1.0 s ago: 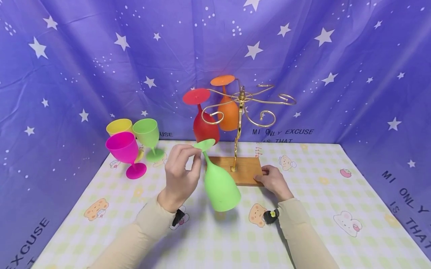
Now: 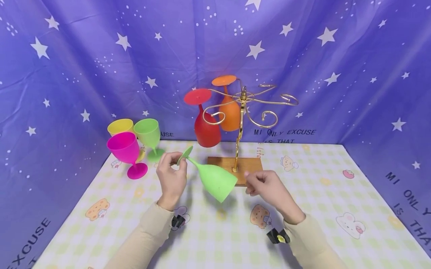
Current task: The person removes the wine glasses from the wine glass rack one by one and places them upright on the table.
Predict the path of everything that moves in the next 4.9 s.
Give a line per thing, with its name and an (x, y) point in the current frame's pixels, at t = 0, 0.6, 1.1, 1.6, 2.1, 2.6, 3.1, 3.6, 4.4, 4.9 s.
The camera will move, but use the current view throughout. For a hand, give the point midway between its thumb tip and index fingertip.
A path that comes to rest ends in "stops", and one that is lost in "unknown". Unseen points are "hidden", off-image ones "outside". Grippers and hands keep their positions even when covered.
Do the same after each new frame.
green plastic wine glass: (213, 178) (219, 181) (229, 181) (238, 179) (262, 174) (283, 165) (298, 156) (310, 148) (318, 137) (318, 138)
left hand: (187, 158) (194, 167) (203, 172) (212, 174) (215, 174) (215, 175) (215, 174) (213, 178) stops
right hand: (251, 181) (240, 191) (250, 188) (260, 183) (283, 176) (302, 165) (314, 154) (322, 138) (326, 131) (326, 131)

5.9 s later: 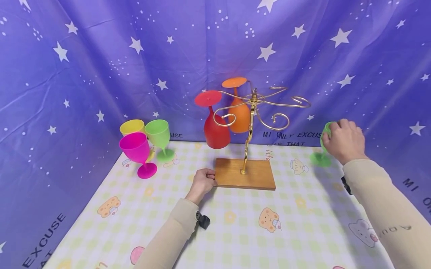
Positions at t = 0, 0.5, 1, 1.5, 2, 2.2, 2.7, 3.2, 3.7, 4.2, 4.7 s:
left hand: (221, 180) (221, 180) (222, 180) (221, 180) (222, 181) (222, 180) (222, 180) (221, 179) (208, 158) (197, 117) (209, 103)
right hand: (335, 130) (318, 139) (300, 157) (290, 169) (285, 176) (283, 178) (280, 179) stops

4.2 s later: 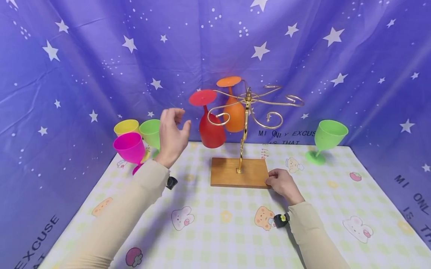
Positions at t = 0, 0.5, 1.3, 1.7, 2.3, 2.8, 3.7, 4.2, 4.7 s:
red plastic wine glass: (210, 125) (211, 124) (206, 124) (209, 123) (210, 126) (212, 127) (213, 139) (208, 147) (202, 155)
left hand: (192, 117) (204, 102) (206, 91) (212, 88) (211, 90) (214, 92) (213, 102) (199, 114) (186, 125)

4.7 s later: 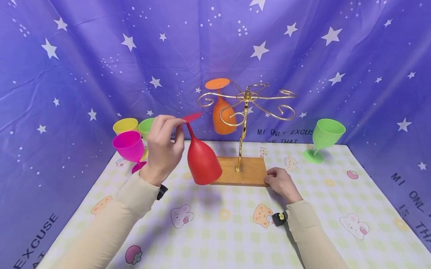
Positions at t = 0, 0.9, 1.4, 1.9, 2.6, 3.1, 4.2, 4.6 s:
red plastic wine glass: (201, 154) (214, 170) (217, 170) (221, 170) (227, 167) (233, 167) (278, 157) (287, 147)
left hand: (187, 123) (190, 148) (191, 155) (194, 160) (202, 166) (208, 169) (217, 175) (217, 176)
right hand: (273, 177) (271, 174) (259, 166) (245, 179) (245, 183) (248, 177) (286, 161) (294, 150)

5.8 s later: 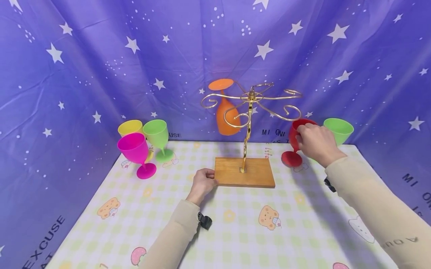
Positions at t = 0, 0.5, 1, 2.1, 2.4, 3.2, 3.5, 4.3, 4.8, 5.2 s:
right hand: (308, 137) (310, 135) (310, 134) (306, 133) (302, 138) (287, 159) (284, 166) (278, 176) stops

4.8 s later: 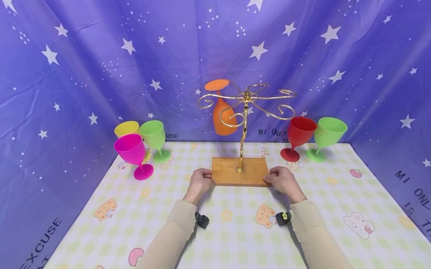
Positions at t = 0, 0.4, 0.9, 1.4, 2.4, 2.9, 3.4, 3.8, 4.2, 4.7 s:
orange plastic wine glass: (224, 112) (224, 112) (224, 112) (224, 112) (221, 113) (213, 115) (216, 111) (218, 109) (219, 107) (222, 107)
left hand: (218, 178) (218, 178) (211, 156) (205, 102) (209, 85) (206, 83) (210, 79) (214, 77) (217, 76) (221, 77)

